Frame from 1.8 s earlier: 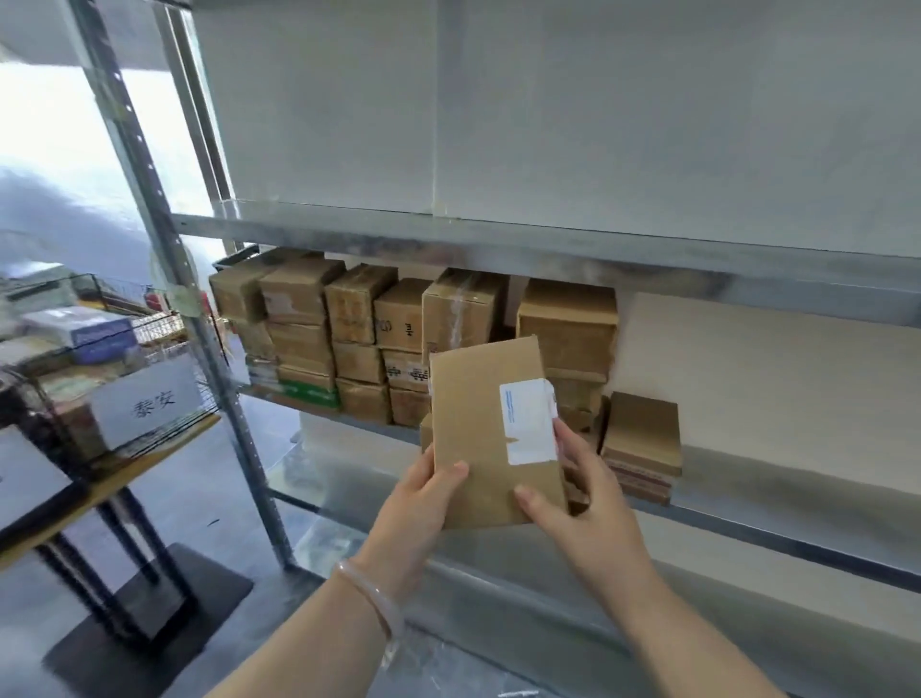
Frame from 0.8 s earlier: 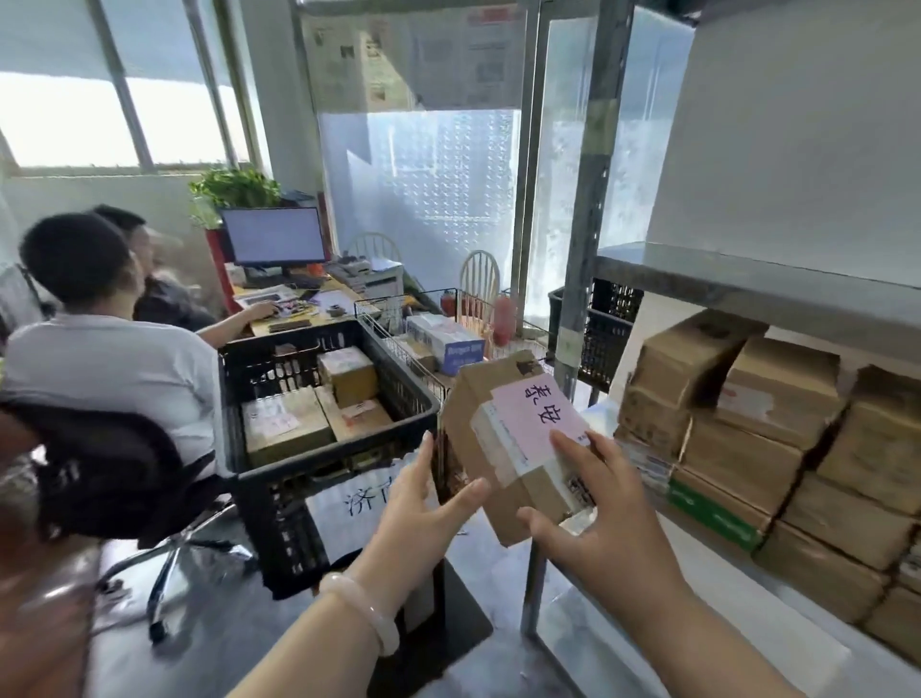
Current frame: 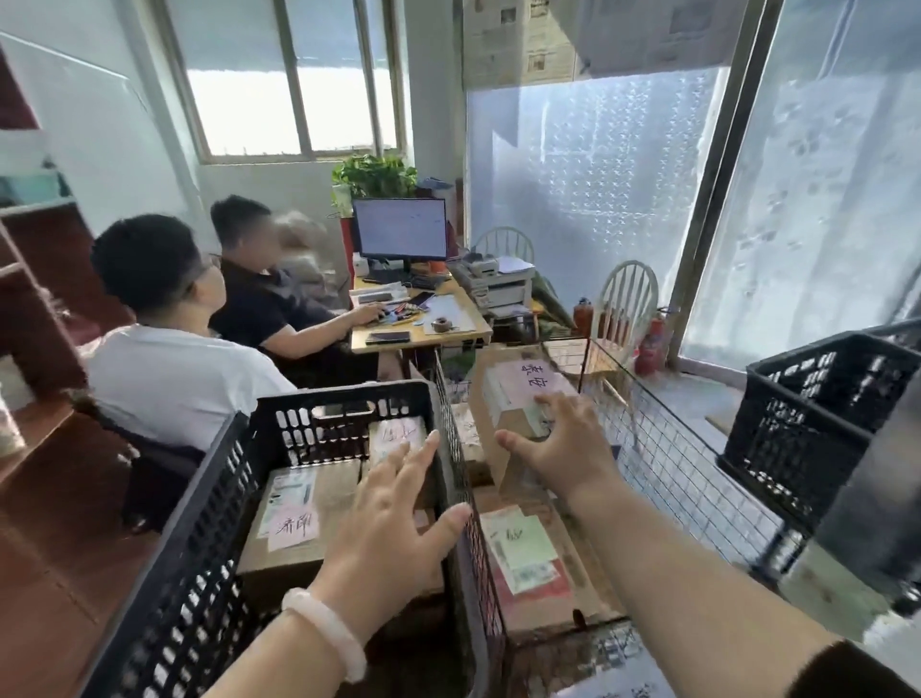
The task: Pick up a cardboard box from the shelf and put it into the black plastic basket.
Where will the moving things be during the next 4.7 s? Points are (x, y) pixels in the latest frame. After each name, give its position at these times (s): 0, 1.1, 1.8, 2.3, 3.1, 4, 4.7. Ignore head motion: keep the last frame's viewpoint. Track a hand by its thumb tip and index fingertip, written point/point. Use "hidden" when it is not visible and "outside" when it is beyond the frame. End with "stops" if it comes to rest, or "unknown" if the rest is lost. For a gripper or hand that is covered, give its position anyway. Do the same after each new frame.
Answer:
cardboard box with pink note and white labels: (521, 410) (471, 408) stops
left hand: (461, 500)/(428, 425) (465, 523)/(451, 443) unknown
right hand: (497, 432)/(537, 397) (480, 526)/(508, 439) unknown

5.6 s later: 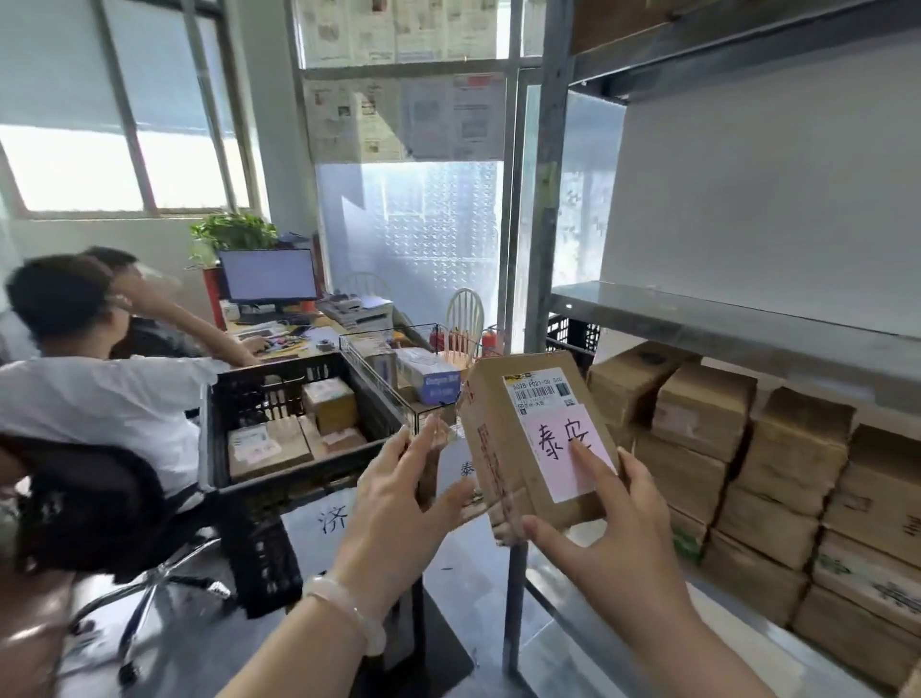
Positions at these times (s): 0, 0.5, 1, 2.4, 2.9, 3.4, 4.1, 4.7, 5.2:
cardboard box with red-printed tape and pink note: (540, 443) (443, 368) (418, 337) (409, 395) stops
left hand: (469, 474)/(428, 408) (356, 436)/(336, 387) (369, 373)/(351, 343) (413, 366)/(403, 332) (527, 429)/(530, 380) (834, 587)/(854, 502) outside outside outside
right hand: (528, 530)/(576, 435) (420, 411)/(468, 362) (408, 357)/(432, 332) (418, 369)/(430, 331) (526, 445)/(566, 392) (818, 594)/outside outside outside unknown

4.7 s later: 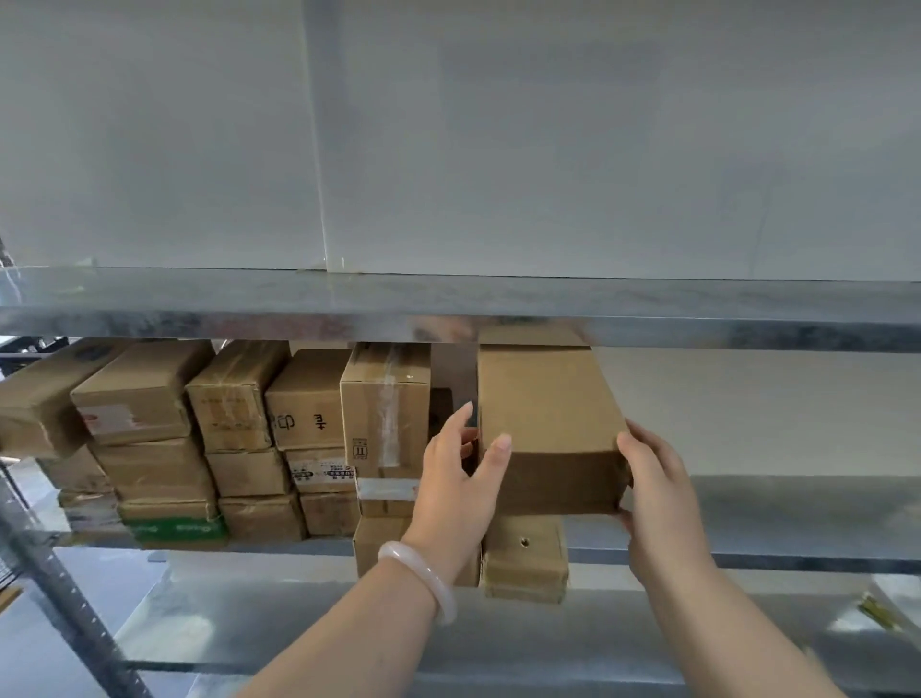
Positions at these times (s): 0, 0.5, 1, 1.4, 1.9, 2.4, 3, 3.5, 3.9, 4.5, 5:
larger cardboard box with pink note: (551, 427) (522, 511) (258, 544) outside outside outside outside outside outside outside outside
left hand: (504, 434)/(468, 396) (444, 539)/(421, 476) (95, 653)/(212, 576) outside outside outside outside outside outside outside outside
right hand: (618, 432)/(619, 421) (572, 574)/(613, 509) (241, 632)/(321, 528) outside outside outside outside outside outside outside outside

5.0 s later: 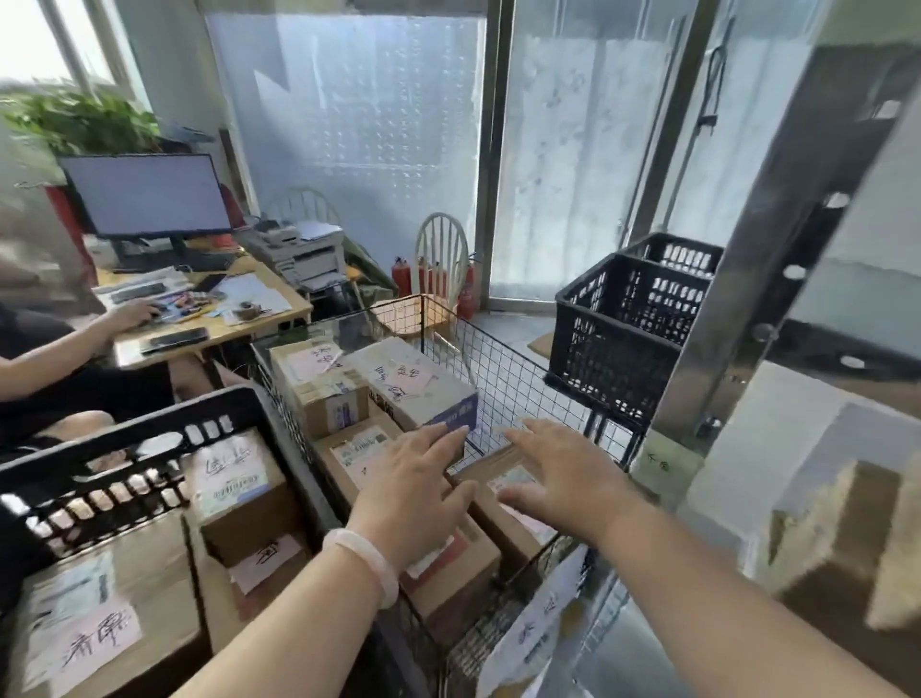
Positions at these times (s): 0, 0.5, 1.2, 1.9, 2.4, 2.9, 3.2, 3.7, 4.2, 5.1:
left hand: (476, 470)/(464, 411) outside/(843, 571) unknown
right hand: (490, 488)/(497, 417) outside unknown

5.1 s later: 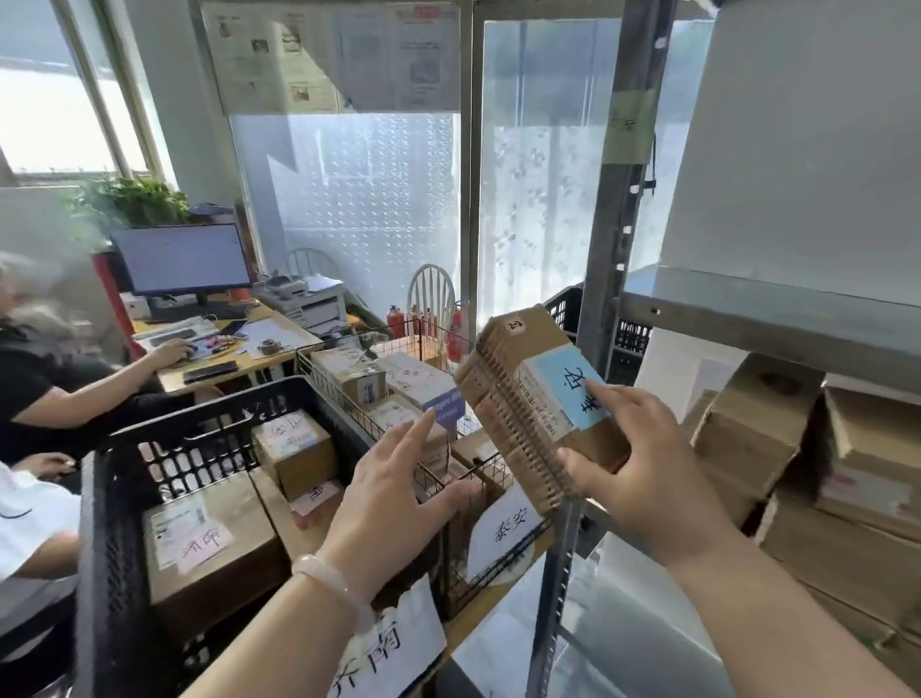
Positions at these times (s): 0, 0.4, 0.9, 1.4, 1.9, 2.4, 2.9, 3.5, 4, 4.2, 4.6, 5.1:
cardboard box with blue note: (541, 407) (473, 366) (405, 353) (366, 358) (376, 358) stops
left hand: (471, 475)/(427, 399) (417, 442)/(389, 387) (406, 384)/(384, 345) (393, 377)/(375, 341) (389, 379)/(365, 343) (469, 409)/(452, 356) (809, 581)/(814, 472) outside outside outside outside unknown
right hand: (559, 455)/(584, 380) (480, 378)/(499, 333) (407, 342)/(419, 321) (360, 358)/(375, 345) (375, 354)/(386, 323) (473, 421)/(492, 357) (845, 624)/outside outside outside outside unknown

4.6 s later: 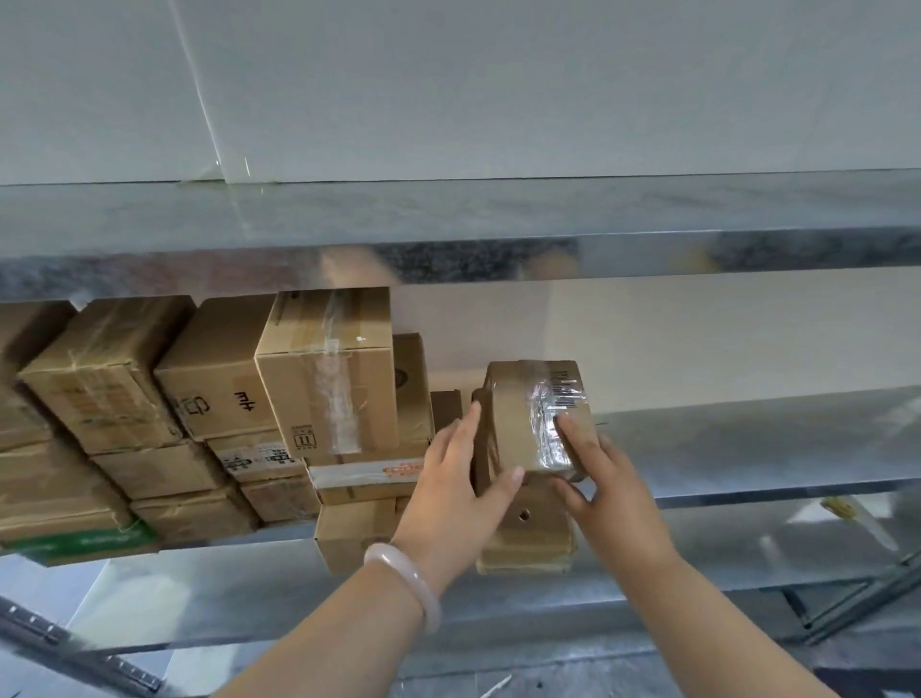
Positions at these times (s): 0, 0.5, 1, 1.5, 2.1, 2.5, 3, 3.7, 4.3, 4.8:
small taped cardboard box with pink note: (534, 420) (576, 473) (304, 684) outside hidden outside outside hidden hidden hidden
left hand: (518, 465)/(477, 395) (554, 481)/(513, 419) (343, 679)/(372, 541) outside unknown
right hand: (547, 479)/(555, 413) (607, 544)/(637, 458) outside/(417, 580) outside unknown

